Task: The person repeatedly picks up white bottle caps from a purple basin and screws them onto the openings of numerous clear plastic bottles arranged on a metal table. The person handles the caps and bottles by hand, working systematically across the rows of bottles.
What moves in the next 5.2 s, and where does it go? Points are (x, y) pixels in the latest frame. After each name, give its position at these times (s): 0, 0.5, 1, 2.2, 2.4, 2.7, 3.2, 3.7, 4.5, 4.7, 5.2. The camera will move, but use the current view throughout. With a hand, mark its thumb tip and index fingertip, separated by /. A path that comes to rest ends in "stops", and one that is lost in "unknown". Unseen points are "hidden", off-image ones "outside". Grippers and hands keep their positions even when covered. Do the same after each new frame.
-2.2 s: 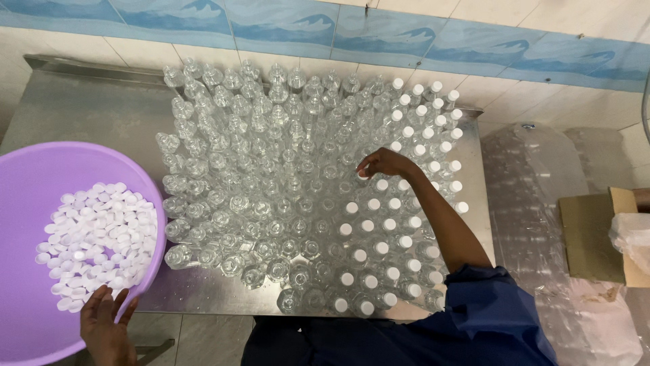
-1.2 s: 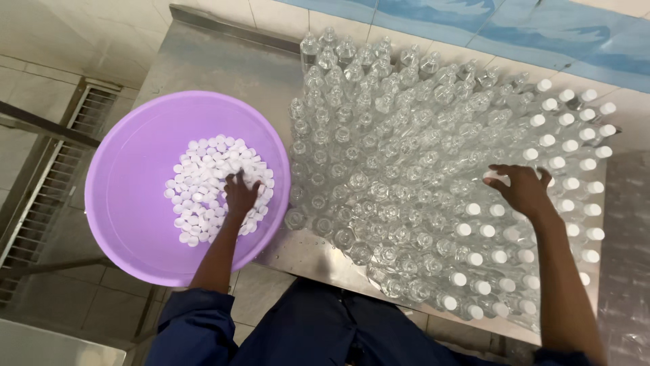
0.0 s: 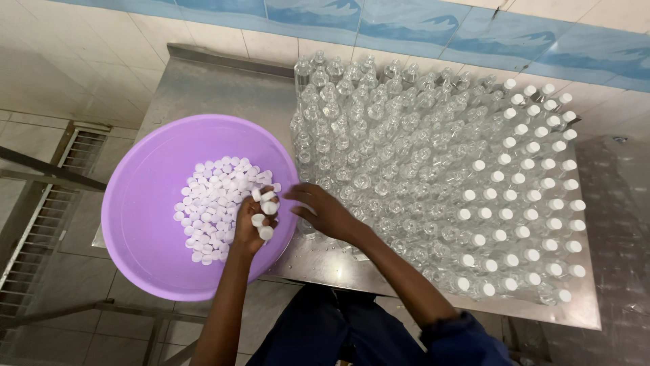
handful of white bottle caps: (264, 211) (264, 220) (223, 214) (298, 217) (301, 218) (318, 214) (378, 206) (376, 220) (352, 232) (355, 230) (360, 227)
white bottle cap: hidden (288, 175) (499, 166) (490, 129) (490, 132) (491, 131) (501, 128) stops
white bottle cap: hidden hidden hidden hidden hidden hidden hidden (477, 122) (488, 103) stops
left hand: (258, 203)/(270, 190) (248, 192)/(265, 194) (215, 195)/(219, 190) (289, 199)/(293, 193) (293, 198)/(296, 192) (310, 194)/(314, 188) (375, 188)/(380, 183) (371, 202)/(377, 197) (346, 215)/(352, 209) (349, 214)/(354, 209) (354, 212)/(361, 206)
right hand: (292, 211)/(286, 197) (283, 184)/(284, 164) (486, 167)/(490, 156) (487, 132)/(482, 128) (488, 131)/(484, 129) (485, 129)/(484, 128) (406, 226)/(402, 212) (475, 128)/(475, 115) (491, 99)/(485, 99) (493, 102)/(486, 99) (487, 101)/(485, 100)

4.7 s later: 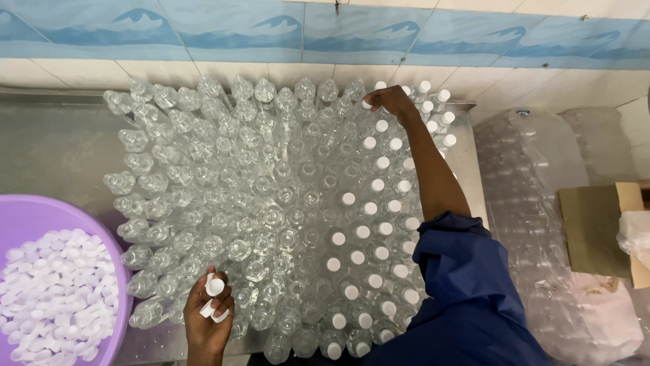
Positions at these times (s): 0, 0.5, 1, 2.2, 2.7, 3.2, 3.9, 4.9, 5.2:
handful of white bottle caps: (214, 298) (213, 298) (265, 288) (238, 293) (240, 292) (236, 296) (281, 302) (225, 317) (226, 316)
white bottle cap: hidden hidden (258, 260) (362, 80) stops
white bottle cap: hidden hidden hidden hidden hidden hidden (278, 280) (349, 89) (350, 96)
left hand: (205, 279)/(212, 270) (204, 280)/(214, 269) (240, 258)/(280, 251) (235, 274)/(246, 261) (238, 270)/(248, 259) (232, 278)/(241, 266) (269, 264)/(279, 258) (214, 290)/(223, 290) (215, 289)/(225, 289)
right hand: (373, 100)/(366, 96) (367, 98)/(366, 96) (260, 264)/(248, 252) (360, 80)/(361, 80) (358, 85)/(355, 81) (356, 79)/(358, 73) (287, 283)/(268, 275) (347, 93)/(344, 79) (351, 102)/(345, 93)

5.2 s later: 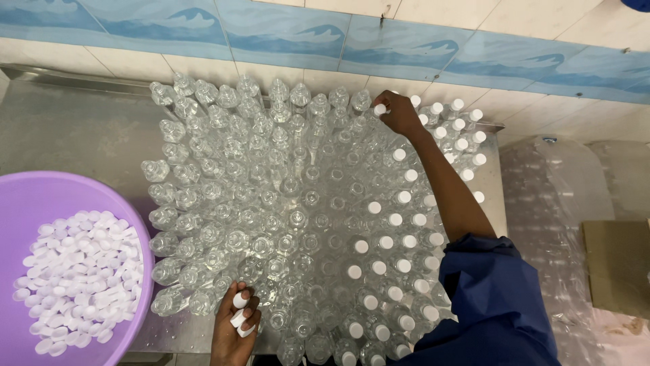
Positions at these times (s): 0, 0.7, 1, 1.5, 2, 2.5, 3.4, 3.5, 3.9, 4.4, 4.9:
handful of white bottle caps: (242, 314) (242, 312) (245, 308) (255, 306) (292, 317) (274, 313) (266, 315) (267, 312) (269, 320) (297, 319) (292, 327)
white bottle cap: hidden hidden hidden hidden (297, 287) (384, 139) (379, 137) (379, 137) (380, 136) (385, 138) (385, 138)
white bottle cap: hidden hidden hidden hidden hidden hidden hidden hidden hidden (307, 300) (379, 164)
left hand: (234, 286)/(243, 287) (235, 285)/(243, 286) (238, 282)/(246, 283) (256, 282)/(263, 273) (288, 267)/(300, 293) (268, 274)/(289, 270) (264, 287)/(269, 285) (264, 286)/(269, 285) (270, 291)/(280, 277) (294, 277)/(314, 287) (297, 290)/(314, 282)
right hand: (380, 115)/(375, 106) (375, 111)/(377, 110) (372, 111)/(375, 109) (369, 113)/(372, 104) (294, 288)/(293, 281) (376, 144)/(380, 128) (379, 134)/(374, 132) (377, 135)/(373, 133) (375, 132)/(377, 131) (302, 309)/(297, 291) (372, 167)/(370, 156)

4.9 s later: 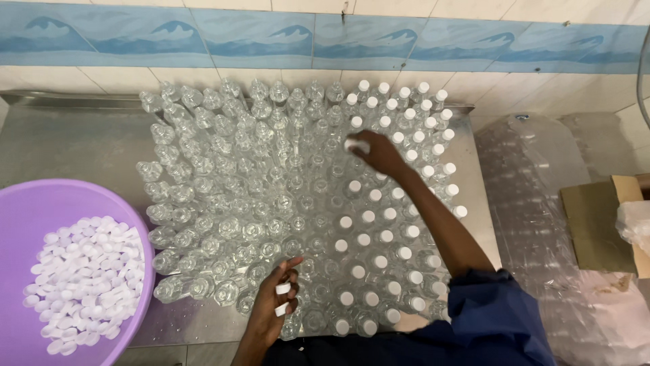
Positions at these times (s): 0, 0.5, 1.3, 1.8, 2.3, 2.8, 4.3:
handful of white bottle caps: (282, 299) (255, 304) (258, 295) (249, 296) (254, 297) (280, 318) hidden
white bottle cap: hidden hidden hidden hidden hidden (286, 291) (358, 163)
left hand: (284, 264)/(302, 258) (262, 276)/(265, 267) (262, 268)/(266, 261) (255, 270)/(258, 261) (255, 269)/(270, 259) (269, 273)/(288, 253) (211, 283)/(223, 278)
right hand: (347, 149)/(345, 140) (350, 139)/(351, 136) (351, 142)/(348, 141) (351, 143)/(349, 141) (330, 169)/(330, 162) (284, 298)/(279, 289) (356, 159)/(355, 158)

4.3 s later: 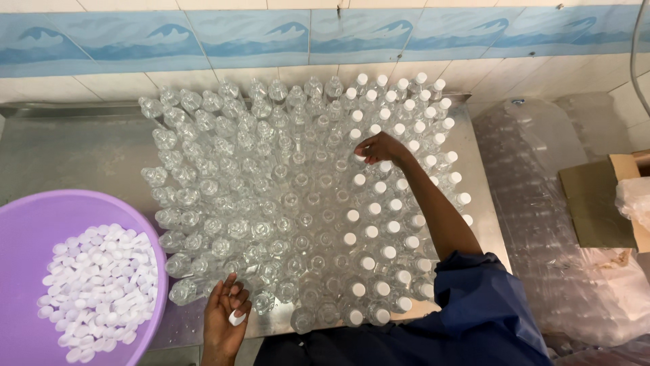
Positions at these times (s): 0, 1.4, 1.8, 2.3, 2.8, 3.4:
white bottle cap: (237, 318) (311, 260) (351, 188) (349, 180) (349, 187) (347, 186)
left hand: (222, 281)/(233, 276) (262, 293)/(263, 264) (164, 308)/(164, 289) (170, 307)/(168, 295) stops
right hand: (357, 151)/(356, 150) (308, 266)/(307, 252) (346, 193)/(347, 181) (362, 190)/(344, 177) (349, 195)/(343, 184) (344, 186)/(343, 180)

